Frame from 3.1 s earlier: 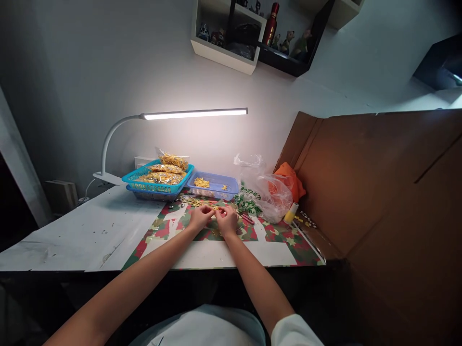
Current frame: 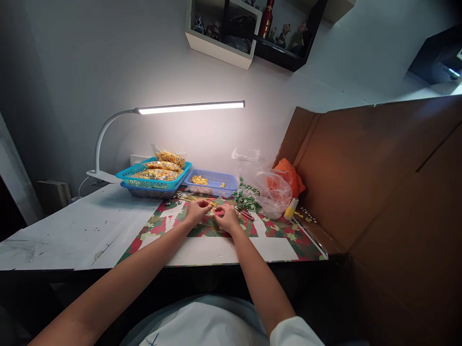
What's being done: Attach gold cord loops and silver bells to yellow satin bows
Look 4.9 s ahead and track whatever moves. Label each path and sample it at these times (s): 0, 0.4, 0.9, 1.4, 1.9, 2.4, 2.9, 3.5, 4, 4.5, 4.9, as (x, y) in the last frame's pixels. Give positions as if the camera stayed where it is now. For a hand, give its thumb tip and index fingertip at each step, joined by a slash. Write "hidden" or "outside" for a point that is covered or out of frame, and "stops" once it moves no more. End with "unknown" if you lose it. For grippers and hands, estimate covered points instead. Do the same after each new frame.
right hand: (213, 211)/(216, 211) (213, 209)/(217, 209) (215, 204)/(215, 202) (214, 205)/(215, 202) (213, 207)/(211, 206) (224, 198)/(219, 199) (237, 197)/(239, 204) (240, 193)/(239, 202) (242, 191)/(236, 193) (239, 193)/(240, 202) (242, 191)/(238, 193)

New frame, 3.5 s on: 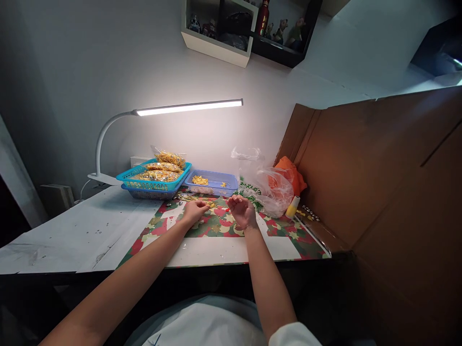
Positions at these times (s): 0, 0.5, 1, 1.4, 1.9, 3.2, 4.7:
thin gold cord: hidden hidden hidden hidden hidden (215, 205) (236, 200)
left hand: (210, 204)/(209, 205) (215, 207)/(216, 208) (212, 207)/(211, 208) (210, 207)/(209, 208) (210, 208)/(209, 208) (213, 206)/(213, 206) (200, 200)/(197, 199)
right hand: (240, 192)/(240, 201) (242, 190)/(236, 192) (240, 192)/(241, 201) (242, 190)/(238, 192) (247, 190)/(242, 189) (215, 205)/(216, 206) (242, 192)/(238, 191)

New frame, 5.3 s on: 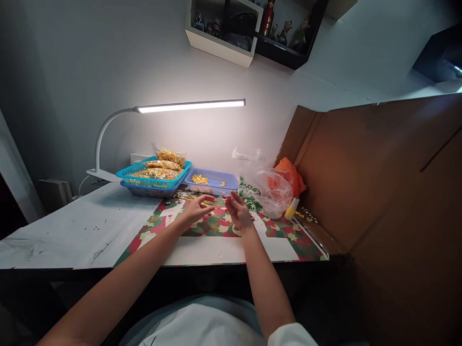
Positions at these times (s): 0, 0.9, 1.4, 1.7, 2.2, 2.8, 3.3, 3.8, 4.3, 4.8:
thin gold cord: (224, 197) (218, 205) (218, 206) (213, 207) (215, 208) (213, 208) (213, 210) (213, 207) (218, 207) (218, 208)
left hand: (215, 204)/(215, 202) (217, 208)/(219, 210) (215, 204)/(217, 207) (215, 204)/(217, 206) (215, 206)/(217, 208) (215, 203)/(217, 207) (217, 207)/(219, 211) (215, 204)/(217, 206) (216, 207)/(218, 204) (213, 205)/(214, 207)
right hand: (229, 198)/(231, 193) (217, 203)/(217, 203) (219, 204)/(222, 202) (212, 208)/(215, 208) (220, 206)/(217, 208) (215, 208)/(212, 207) (215, 211)/(210, 210) (215, 207)/(213, 208) (220, 202)/(221, 201) (222, 202)/(223, 202)

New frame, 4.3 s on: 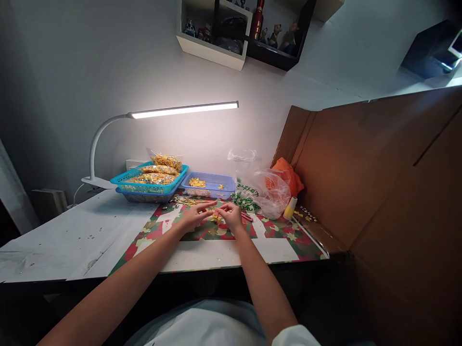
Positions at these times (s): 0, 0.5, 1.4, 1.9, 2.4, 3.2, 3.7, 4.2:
right hand: (217, 205)/(218, 204) (219, 205)/(221, 204) (223, 203)/(224, 202) (222, 202)/(223, 202) (225, 201)/(225, 201) (233, 200)/(234, 200) (232, 204)/(233, 203) (218, 212)/(217, 213)

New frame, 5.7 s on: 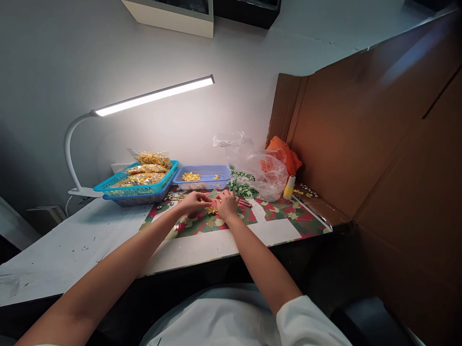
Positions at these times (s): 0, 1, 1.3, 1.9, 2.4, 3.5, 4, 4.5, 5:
right hand: (215, 199)/(214, 201) (216, 199)/(215, 201) (215, 199)/(216, 201) (217, 199)/(218, 200) (216, 200)/(219, 198) (216, 205)/(211, 207) (215, 207)/(212, 208) (212, 210)/(212, 208) (211, 210)/(213, 205)

